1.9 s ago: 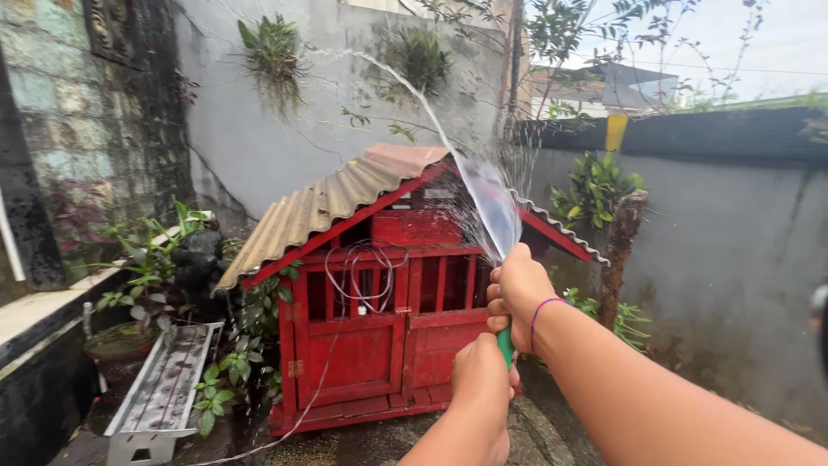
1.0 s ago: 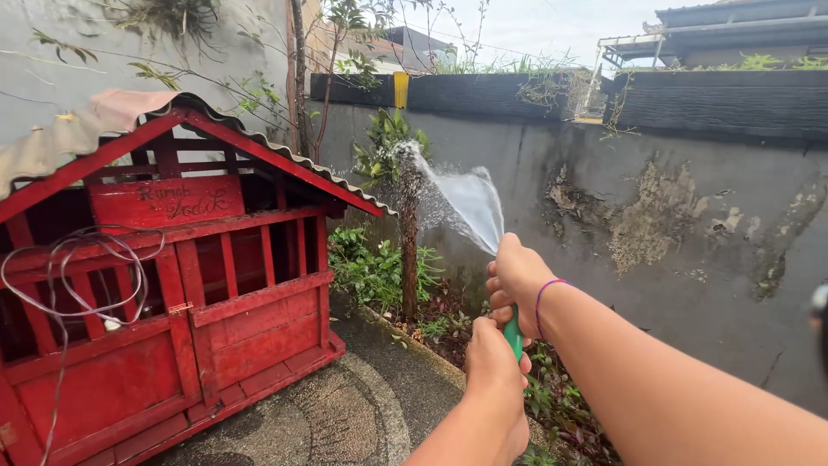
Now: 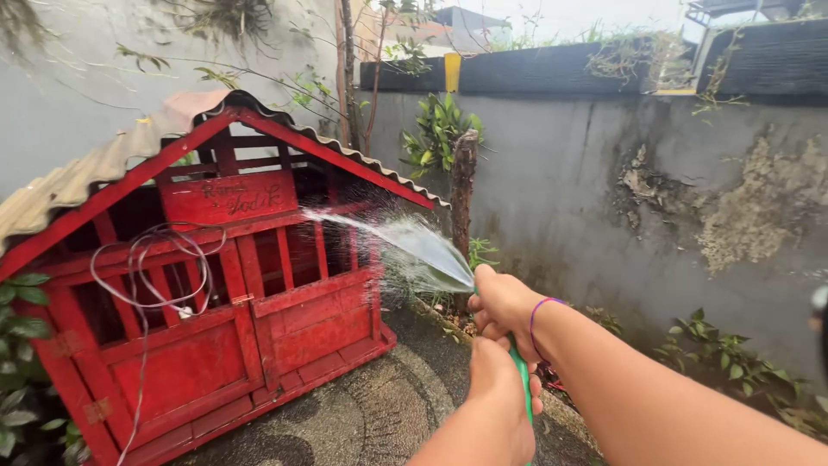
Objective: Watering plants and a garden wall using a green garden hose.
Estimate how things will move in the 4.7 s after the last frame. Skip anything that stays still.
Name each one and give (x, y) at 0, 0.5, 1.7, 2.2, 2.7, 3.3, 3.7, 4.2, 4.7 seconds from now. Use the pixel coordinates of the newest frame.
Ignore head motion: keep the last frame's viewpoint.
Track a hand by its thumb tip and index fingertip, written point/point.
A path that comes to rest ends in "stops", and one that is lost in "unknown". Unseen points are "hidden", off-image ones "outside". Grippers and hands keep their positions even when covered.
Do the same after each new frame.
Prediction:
green garden hose: (521, 373) (514, 294) (589, 301) (613, 259) (618, 211) (652, 226) (673, 253) (678, 261) (667, 265)
left hand: (486, 329)/(527, 336) (491, 345)/(520, 362) (480, 302)/(487, 302) (499, 245)/(508, 244) (515, 221)/(525, 224) (549, 236)/(559, 235) (555, 258)/(567, 259) stops
right hand: (480, 278)/(479, 303) (535, 151)/(525, 167) (614, 205)/(612, 214) (628, 161)/(631, 172) (630, 114)/(633, 121) (669, 133)/(667, 145) (685, 170)/(685, 181) (702, 178)/(699, 189) (685, 187)/(684, 196)

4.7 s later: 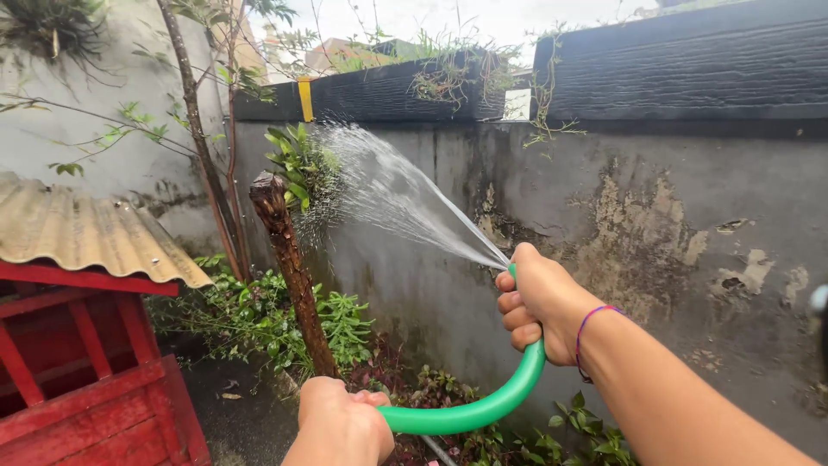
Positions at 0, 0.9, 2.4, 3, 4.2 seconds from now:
green garden hose: (489, 409) (524, 365) (531, 365) (511, 387) (533, 353)
left hand: (327, 384)/(345, 392) (367, 350)/(378, 354) (404, 412)/(412, 413) (369, 385)/(374, 384) (386, 346)/(396, 352)
right hand: (515, 265)/(510, 282) (539, 235)/(540, 253) (552, 224)/(548, 249) (514, 243)/(510, 270) (563, 223)/(555, 244)

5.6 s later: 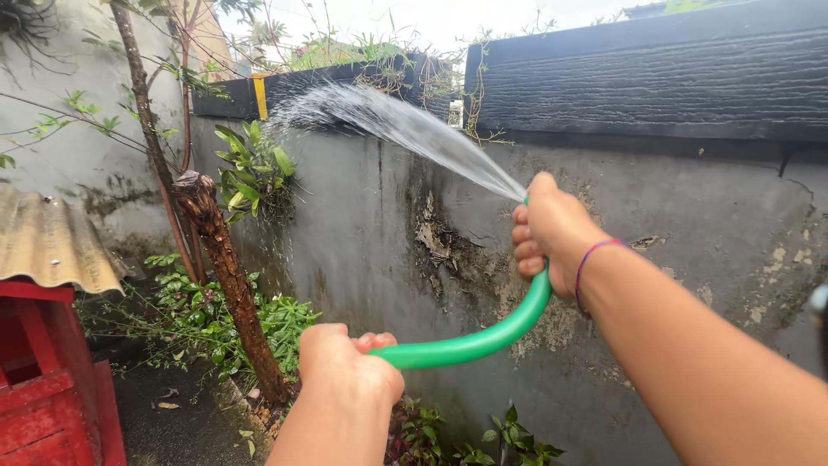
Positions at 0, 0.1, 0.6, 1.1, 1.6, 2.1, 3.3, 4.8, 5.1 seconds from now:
green garden hose: (492, 339) (492, 308) (477, 251) (455, 238) (460, 231) (458, 237) (342, 251) (327, 250) (328, 251)
left hand: (337, 332)/(343, 341) (342, 306)/(348, 318) (345, 247)/(362, 267) (334, 236)/(350, 256) (348, 235)/(366, 253) (344, 244)/(362, 264) (222, 272)/(253, 292) (213, 274)/(240, 298) (215, 276)/(241, 298)
right hand: (534, 192)/(525, 217) (537, 165)/(528, 188) (532, 116)/(526, 133) (507, 112)/(499, 129) (514, 104)/(503, 121) (507, 107)/(498, 124) (409, 110)/(391, 139) (376, 126)/(364, 144) (379, 125)/(365, 144)

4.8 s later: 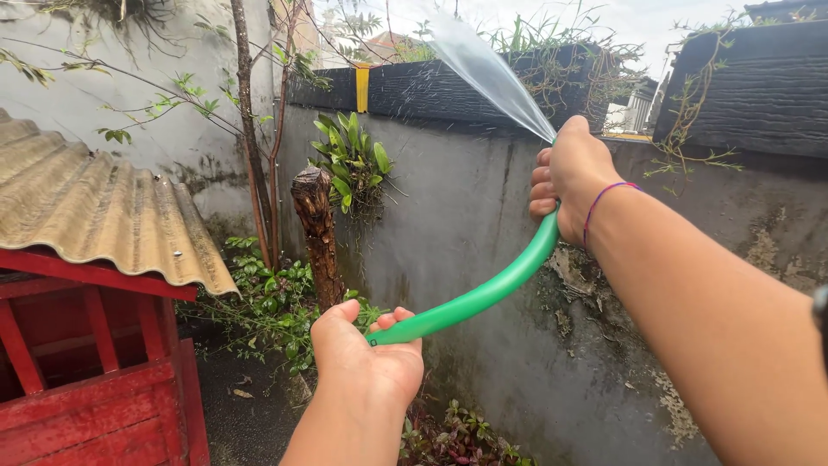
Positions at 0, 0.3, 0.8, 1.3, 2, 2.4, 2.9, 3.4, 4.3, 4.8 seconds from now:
green garden hose: (492, 291) (492, 291) (494, 292) (498, 295) (506, 302) (515, 307) (530, 317) (535, 324) (540, 321) (532, 298)
left hand: (353, 306)/(371, 332) (355, 308)/(374, 332) (358, 308)/(379, 330) (362, 308)/(383, 333) (369, 316)/(386, 338) (374, 318)/(389, 337) (386, 324)/(402, 350) (391, 328)/(404, 353) (394, 323)/(406, 346) (382, 314)/(399, 334)
right hand: (570, 135)/(552, 158) (572, 133)/(552, 158) (578, 131)/(557, 157) (583, 135)/(562, 161) (589, 144)/(571, 167) (603, 149)/(580, 175) (613, 165)/(595, 187) (618, 169)/(600, 194) (614, 157)/(602, 182) (619, 123)/(602, 155)

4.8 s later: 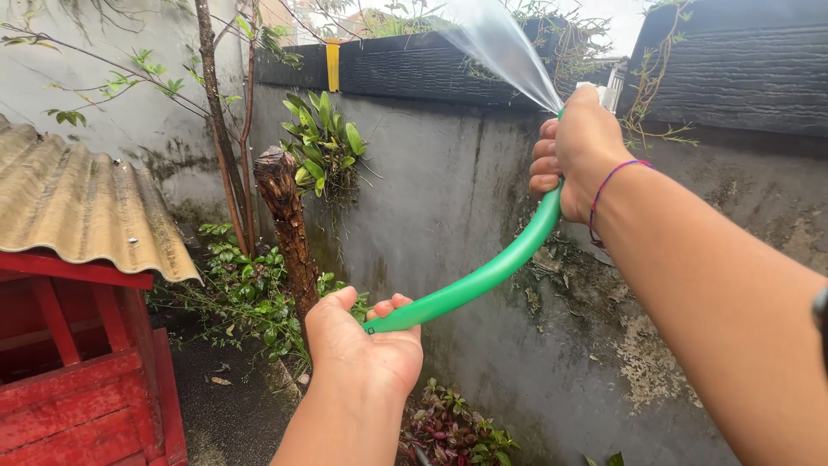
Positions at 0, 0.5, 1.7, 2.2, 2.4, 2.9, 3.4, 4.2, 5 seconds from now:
green garden hose: (494, 272) (489, 218) (512, 252) (527, 301) (541, 373) (630, 433) outside hidden hidden
left hand: (348, 292)/(367, 312) (331, 240)/(365, 261) (309, 272)/(348, 295) (249, 328)/(318, 349) (233, 398)/(303, 408) outside outside unknown
right hand: (579, 97)/(562, 129) (605, 12)/(584, 51) (641, 0)/(619, 47) outside/(710, 4) (729, 24)/(705, 75) outside outside unknown

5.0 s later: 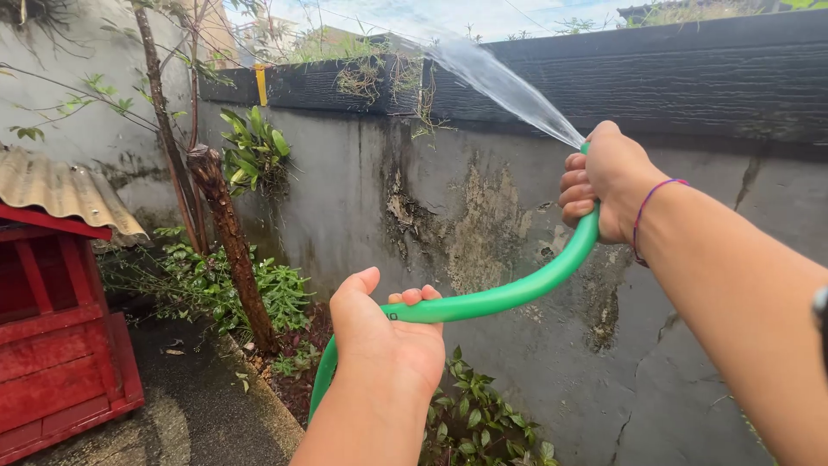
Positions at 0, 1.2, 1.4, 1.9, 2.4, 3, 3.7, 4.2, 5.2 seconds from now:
green garden hose: (525, 290) (808, 281) outside outside outside outside outside outside hidden
left hand: (371, 274)/(386, 296) (658, 277)/(639, 295) (681, 291)/(661, 310) (748, 323)/(705, 340) outside outside outside outside unknown
right hand: (588, 144)/(588, 159) outside outside outside outside outside outside outside outside

